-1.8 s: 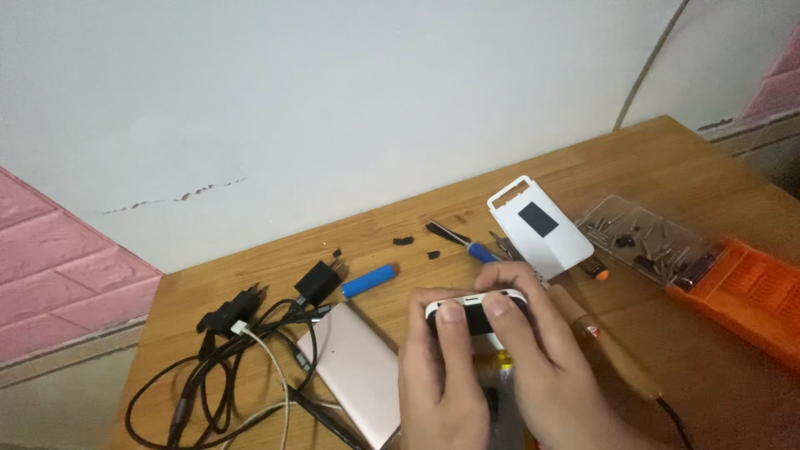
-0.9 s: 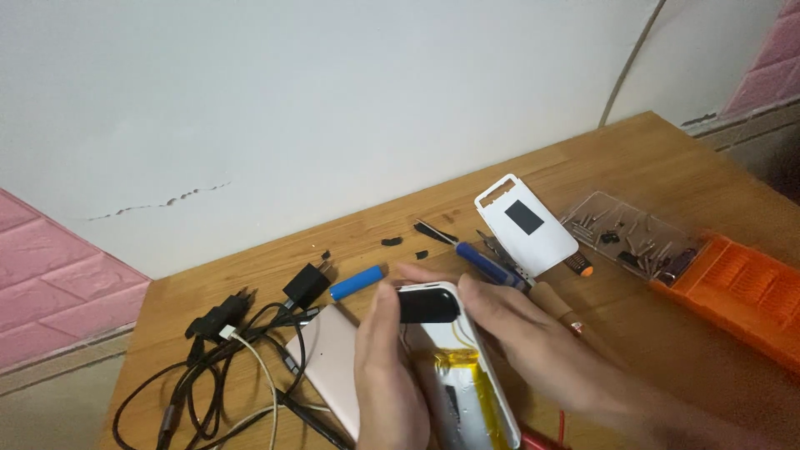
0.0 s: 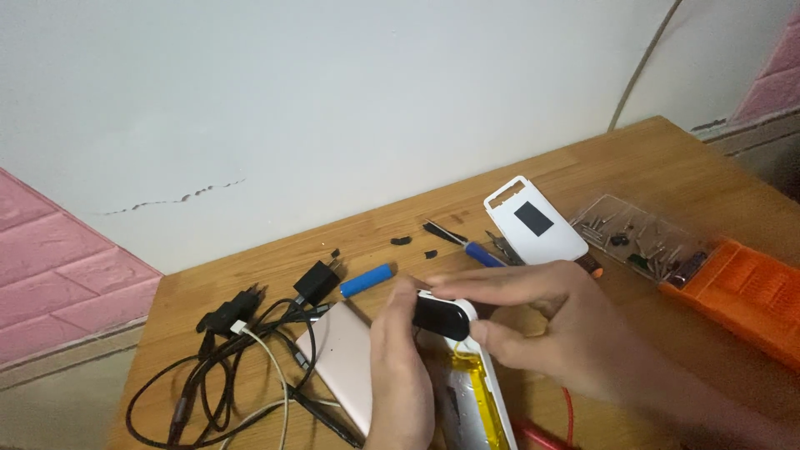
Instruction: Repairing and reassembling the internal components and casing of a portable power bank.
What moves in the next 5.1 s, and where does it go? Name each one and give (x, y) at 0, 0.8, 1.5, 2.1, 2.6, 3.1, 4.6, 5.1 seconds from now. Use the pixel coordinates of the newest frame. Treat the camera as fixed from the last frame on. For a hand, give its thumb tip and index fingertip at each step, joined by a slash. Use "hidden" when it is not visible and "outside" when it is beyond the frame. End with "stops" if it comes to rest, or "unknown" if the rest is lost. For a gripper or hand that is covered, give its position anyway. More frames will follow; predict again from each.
open white power bank with attached pouch battery: (459, 373) (464, 372) (487, 378) (500, 381) (494, 383) (489, 385) (470, 386) (458, 390)
left hand: (403, 286)/(449, 304) (415, 291)/(444, 311) (441, 302)/(467, 321) (452, 302)/(480, 327) (449, 304)/(477, 324) (452, 302)/(469, 312) (417, 293)/(436, 308) (419, 295)/(436, 306)
right hand: (482, 346)/(441, 295) (495, 345)/(466, 318) (517, 352)/(482, 327) (515, 341)/(493, 344) (495, 332)/(504, 358) (482, 300)/(481, 333) unknown

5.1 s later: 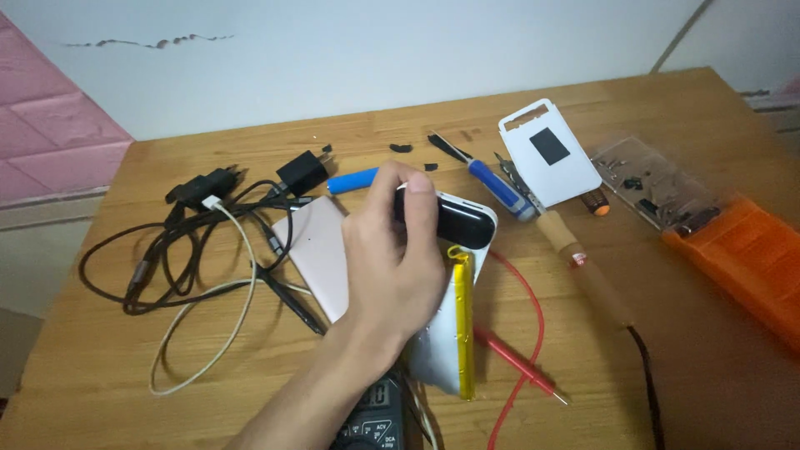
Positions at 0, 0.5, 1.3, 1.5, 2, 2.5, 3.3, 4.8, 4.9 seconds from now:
open white power bank with attached pouch battery: (452, 288) (442, 266) (452, 276) (451, 290) (459, 314) (451, 320) (454, 322) (471, 313) (474, 314)
black digital multimeter: (374, 418) (374, 418) (355, 427) (343, 413) (346, 392) (325, 351) stops
left hand: (426, 181)/(442, 201) (389, 178)/(407, 192) (412, 166)/(435, 182) (441, 181)/(439, 204) (431, 212)/(509, 238) (387, 187)/(511, 226) (385, 203)/(507, 220) (435, 270)/(505, 225) (443, 269)/(505, 230)
right hand: outside/(769, 59) (496, 204)/(459, 179) outside outside outside (634, 115)/(630, 182) (523, 168)/(532, 217) (470, 311)/(470, 332) (471, 304)/(472, 330)

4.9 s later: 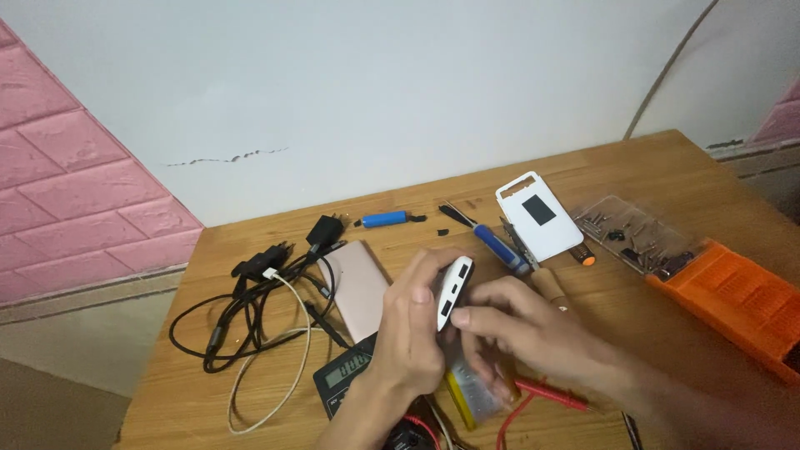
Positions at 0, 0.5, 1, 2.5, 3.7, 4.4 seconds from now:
open white power bank with attached pouch battery: (459, 325) (461, 318) (465, 311) (468, 281) (464, 273) (468, 278)
left hand: (429, 285)/(475, 265) (433, 276)/(476, 260) (442, 276)/(475, 235) (461, 272)/(459, 224) (447, 266)/(465, 226) (456, 265)/(464, 220)
right hand: (460, 322)/(463, 344) (461, 326)/(460, 346) (473, 308)/(477, 332) (479, 311)/(467, 265) (470, 308)/(465, 271) (478, 300)/(474, 269)

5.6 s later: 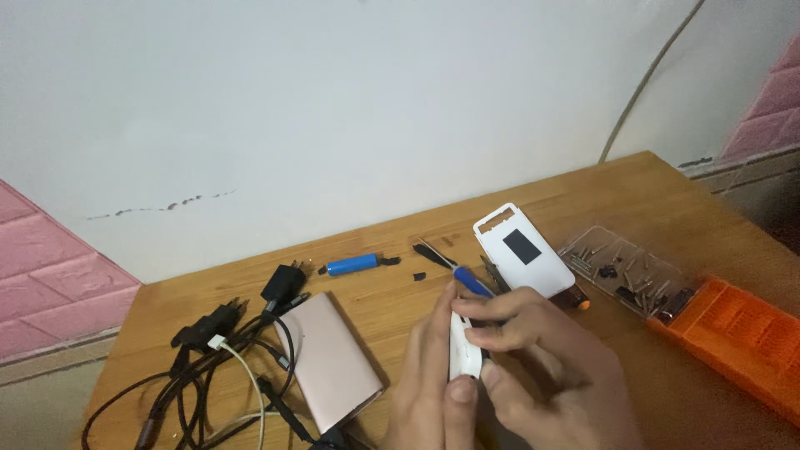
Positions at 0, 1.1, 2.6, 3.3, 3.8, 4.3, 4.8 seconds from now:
open white power bank with attached pouch battery: (465, 352) (446, 354) (442, 352) (455, 351) (476, 356) stops
left hand: (459, 368)/(453, 293) (490, 396)/(432, 294) (414, 350)/(429, 293) (450, 363)/(436, 290) (478, 359)/(481, 297) (455, 325)/(484, 301) (457, 354)/(465, 298)
right hand: (486, 382)/(481, 361) (481, 393)/(453, 339) (474, 397)/(456, 332) (481, 337)/(462, 333) (490, 351)/(473, 346) (499, 359)/(467, 342) (490, 359)/(464, 358)

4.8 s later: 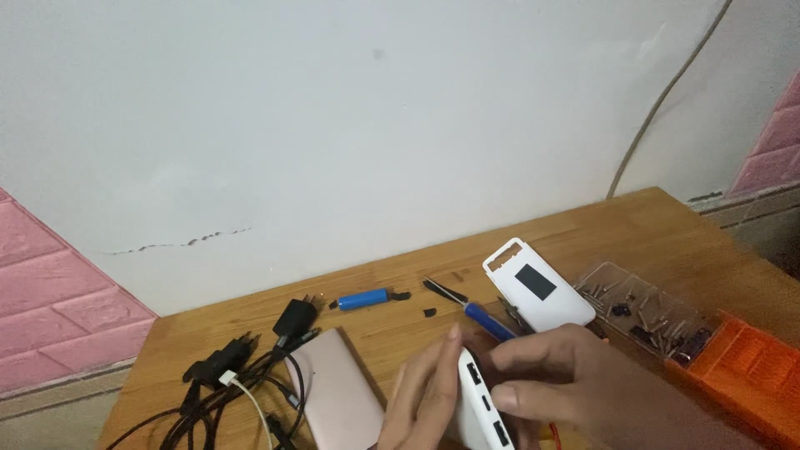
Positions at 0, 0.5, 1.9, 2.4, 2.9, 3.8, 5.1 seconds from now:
open white power bank with attached pouch battery: (481, 402) (477, 391) (467, 389) (465, 399) (462, 418) (453, 426) (456, 438)
left hand: (468, 398)/(475, 341) (516, 443)/(476, 320) (453, 408)/(459, 312) (451, 421)/(470, 326) (401, 388)/(444, 309) (374, 359)/(443, 320) (474, 424)/(474, 377)
right hand: (502, 405)/(476, 402) (501, 385)/(490, 389) (510, 330)/(487, 359) (491, 382)/(483, 431) (518, 317)/(506, 385) (512, 334)/(500, 384) (492, 398)/outside

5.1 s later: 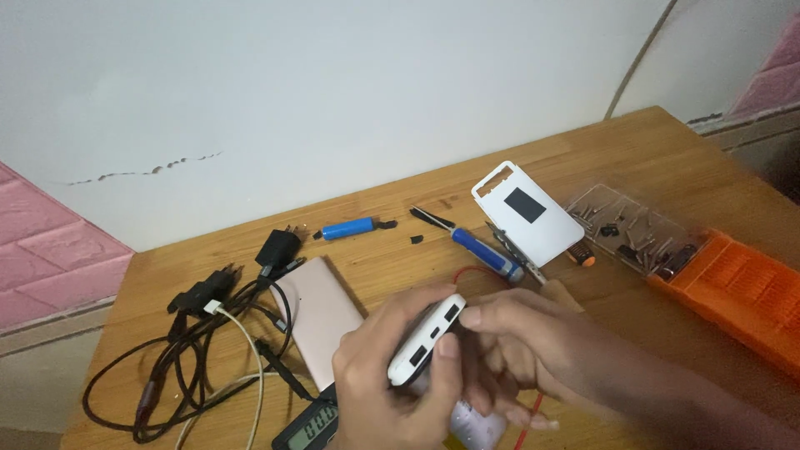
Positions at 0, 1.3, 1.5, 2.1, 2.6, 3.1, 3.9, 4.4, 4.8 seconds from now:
open white power bank with attached pouch battery: (432, 352) (457, 365) (459, 365) (445, 369) (439, 372) (428, 374) (421, 381) (421, 388) (419, 373)
left hand: (450, 338)/(450, 294) (483, 360)/(481, 314) (484, 359)/(483, 314) (420, 373)/(468, 314) (397, 352)/(460, 312) (400, 342)/(459, 320) (428, 369)/(454, 333) (439, 384)/(461, 343) (402, 367)/(448, 317)
right hand: (470, 316)/(461, 374) (490, 326)/(497, 385) (491, 324)/(507, 386) (479, 311)/(471, 396) (452, 355)/(455, 358) (444, 366)/(457, 362) (452, 389)/(464, 349) (458, 392)/(471, 362) (453, 386)/(461, 339)

